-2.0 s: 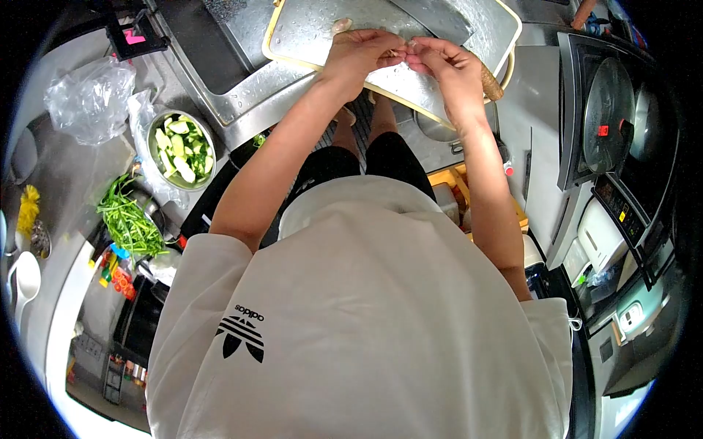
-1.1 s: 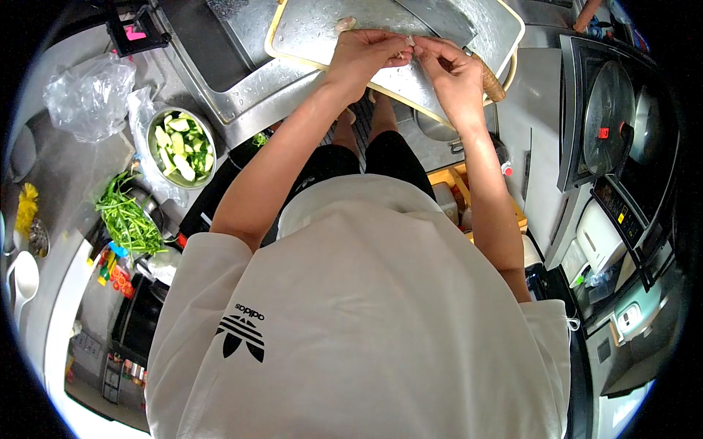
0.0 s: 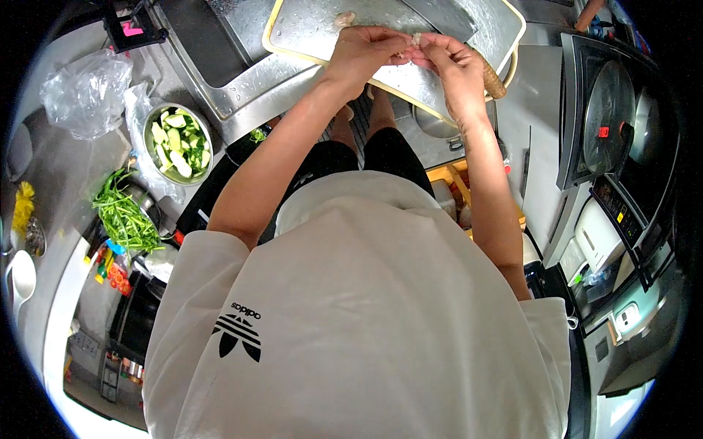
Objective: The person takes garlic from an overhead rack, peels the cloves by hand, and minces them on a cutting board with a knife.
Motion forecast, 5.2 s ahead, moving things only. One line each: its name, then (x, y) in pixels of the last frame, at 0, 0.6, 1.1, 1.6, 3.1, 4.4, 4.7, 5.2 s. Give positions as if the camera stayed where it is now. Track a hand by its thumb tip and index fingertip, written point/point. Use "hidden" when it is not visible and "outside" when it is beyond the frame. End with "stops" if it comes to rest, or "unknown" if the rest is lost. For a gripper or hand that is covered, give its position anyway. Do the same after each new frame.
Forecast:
small garlic clove: (416, 41) (422, 38) (406, 37) (392, 36) stops
slender garlic clove: hidden (373, 35) (370, 39) (380, 44) (399, 39) (412, 50) (443, 38) (434, 45)
left hand: (407, 43)/(410, 41) (371, 42)/(378, 46) (359, 49)/(353, 42) (381, 47)/(371, 44) (386, 37)/(377, 34) (400, 48)/(403, 41) (369, 33)/(375, 29) (399, 31)/(391, 23)
right hand: (428, 44)/(415, 37) (429, 43)/(426, 31) (392, 32)/(395, 25) (393, 32)/(397, 26) (411, 48)/(404, 31) (419, 53)/(409, 43) (443, 45)/(439, 32) (441, 49)/(438, 37)

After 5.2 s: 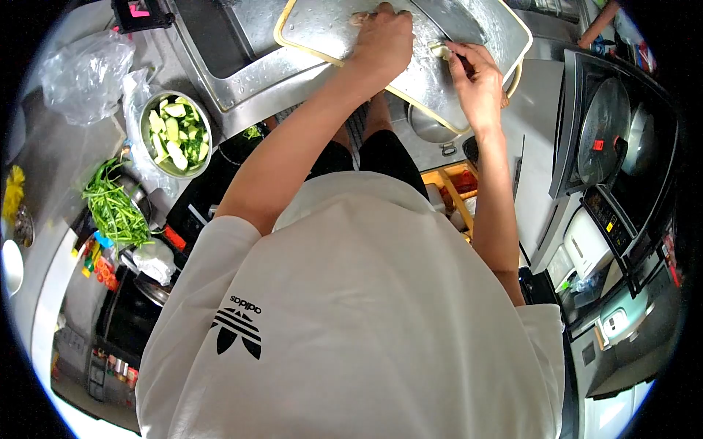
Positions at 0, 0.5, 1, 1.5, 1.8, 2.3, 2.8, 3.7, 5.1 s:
plump garlic clove: (358, 19) (358, 19) (358, 19) (358, 19) (358, 19) (358, 19) (358, 19) (391, 25) (395, 29)
left hand: (412, 36)/(405, 27) (335, 8)/(342, 5) (316, 13)/(337, 15) (331, 32)/(336, 31) (345, 39)/(350, 38) (371, 48)/(377, 38) (331, 33)/(340, 21) (368, 33)/(379, 25) (377, 25)/(385, 27)
right hand: (453, 57)/(451, 46) (432, 48)/(428, 37) (410, 39)/(416, 36) (405, 34)/(413, 34) (404, 35)/(413, 31) (394, 36)/(397, 40) (367, 33)/(375, 28) (394, 28)/(395, 28) (405, 34)/(398, 28)

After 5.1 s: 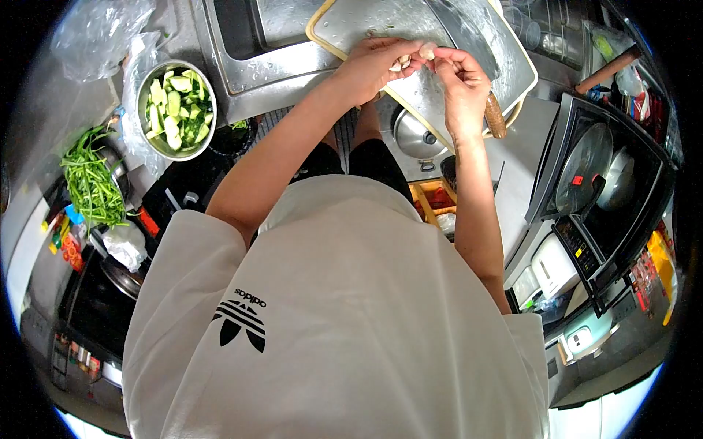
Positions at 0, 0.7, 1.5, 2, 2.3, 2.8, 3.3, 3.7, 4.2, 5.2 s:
plump garlic clove: (427, 52) (425, 61) (424, 62) (425, 62) (430, 59) (424, 60) (433, 53) (437, 55) (425, 44) (401, 51)
left hand: (418, 45)/(421, 48) (424, 51)/(432, 63) (429, 48)/(426, 70) (427, 47)/(424, 70) (428, 49)/(422, 68) (427, 49)/(414, 64) (434, 45)/(424, 55) (438, 60)/(427, 50) (427, 48)/(417, 45) (409, 60)/(420, 37)
right hand: (438, 59)/(433, 51) (456, 61)/(452, 52) (437, 68)/(434, 59) (436, 65)/(436, 59) (444, 60)/(437, 56) (435, 63)/(428, 63) (444, 54)/(436, 55) (449, 56)/(446, 58) (465, 57)/(457, 59) (412, 73)/(422, 55)

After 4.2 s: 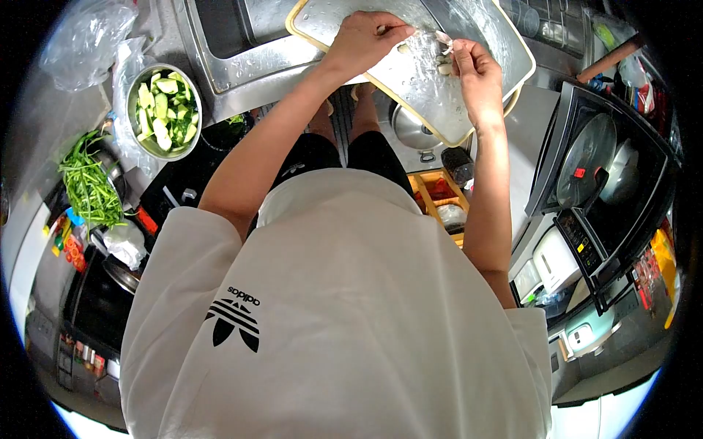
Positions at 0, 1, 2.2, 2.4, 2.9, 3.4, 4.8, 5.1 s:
kitchen knife with wooden handle: (473, 43) (473, 43) (473, 43) (473, 43) (473, 43) (473, 43) (466, 44) (459, 40)
plump garlic clove: (410, 32) (382, 40) hidden hidden hidden hidden hidden hidden
left hand: (412, 35)/(402, 33) (389, 48)/(402, 24) (355, 27)/(351, 23) (354, 32)/(359, 34) (227, 141)/(227, 133) (188, 161)/(192, 159) (208, 175)/(176, 179) (254, 137)/(251, 137)
right hand: (453, 43)/(446, 46) (391, 62)/(401, 43) (414, 38)/(415, 27) (372, 42)/(372, 31) (223, 136)/(207, 119) (206, 128)/(197, 112) (486, 103)/(488, 80) (479, 94)/(483, 67)

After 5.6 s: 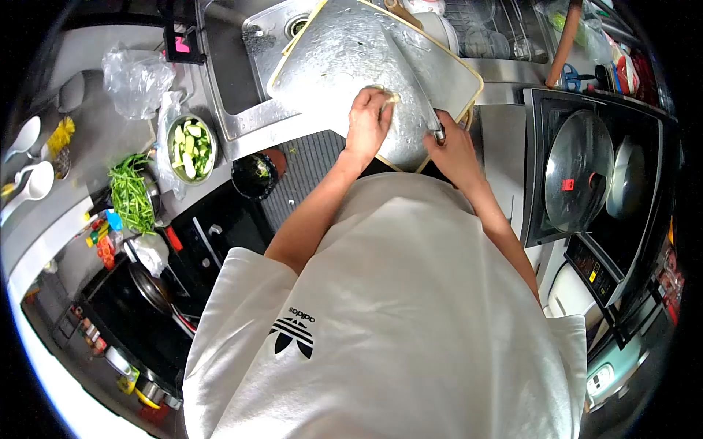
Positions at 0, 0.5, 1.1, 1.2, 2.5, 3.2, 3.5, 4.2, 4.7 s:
kitchen knife with wooden handle: (422, 97) (403, 98) (398, 91) (395, 91) (385, 92) (382, 93) (383, 91) (389, 95) (399, 93)
left hand: (391, 105)/(389, 96) (383, 103)/(389, 92) (380, 106)/(388, 96) (381, 107)/(388, 98) (377, 106)/(383, 97) (371, 109)/(381, 98) (372, 108)/(381, 99) (349, 86)/(350, 79) (375, 92)/(376, 89)
right hand: (429, 136)/(430, 114) (422, 138)/(423, 120) (417, 127)/(418, 112) (412, 126)/(415, 117) (407, 126)/(408, 114) (405, 127)/(403, 112) (404, 124)/(403, 109) (404, 128)/(406, 119) (411, 128)/(416, 117)

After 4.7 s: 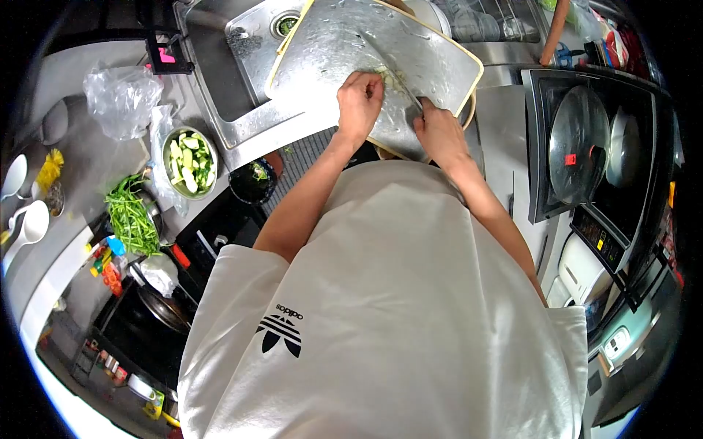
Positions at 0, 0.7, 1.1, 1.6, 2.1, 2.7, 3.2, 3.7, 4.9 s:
kitchen knife with wooden handle: (403, 83) (404, 88) (405, 88) (409, 90) (400, 85) (391, 87) (383, 85) (416, 84) (387, 85)
left hand: (380, 85)/(381, 81) (383, 86)/(384, 79) (379, 85)/(381, 78) (387, 95)/(393, 88) (381, 91)/(391, 85) (377, 95)/(385, 87) (371, 103)/(381, 89) (371, 87)/(376, 78) (377, 89)/(377, 82)
right hand: (420, 118)/(423, 107) (417, 119)/(421, 109) (419, 122)/(423, 109) (422, 121)/(424, 109) (418, 119)/(420, 111) (411, 117)/(412, 107) (405, 116)/(405, 105) (427, 118)/(430, 106) (402, 114)/(405, 108)

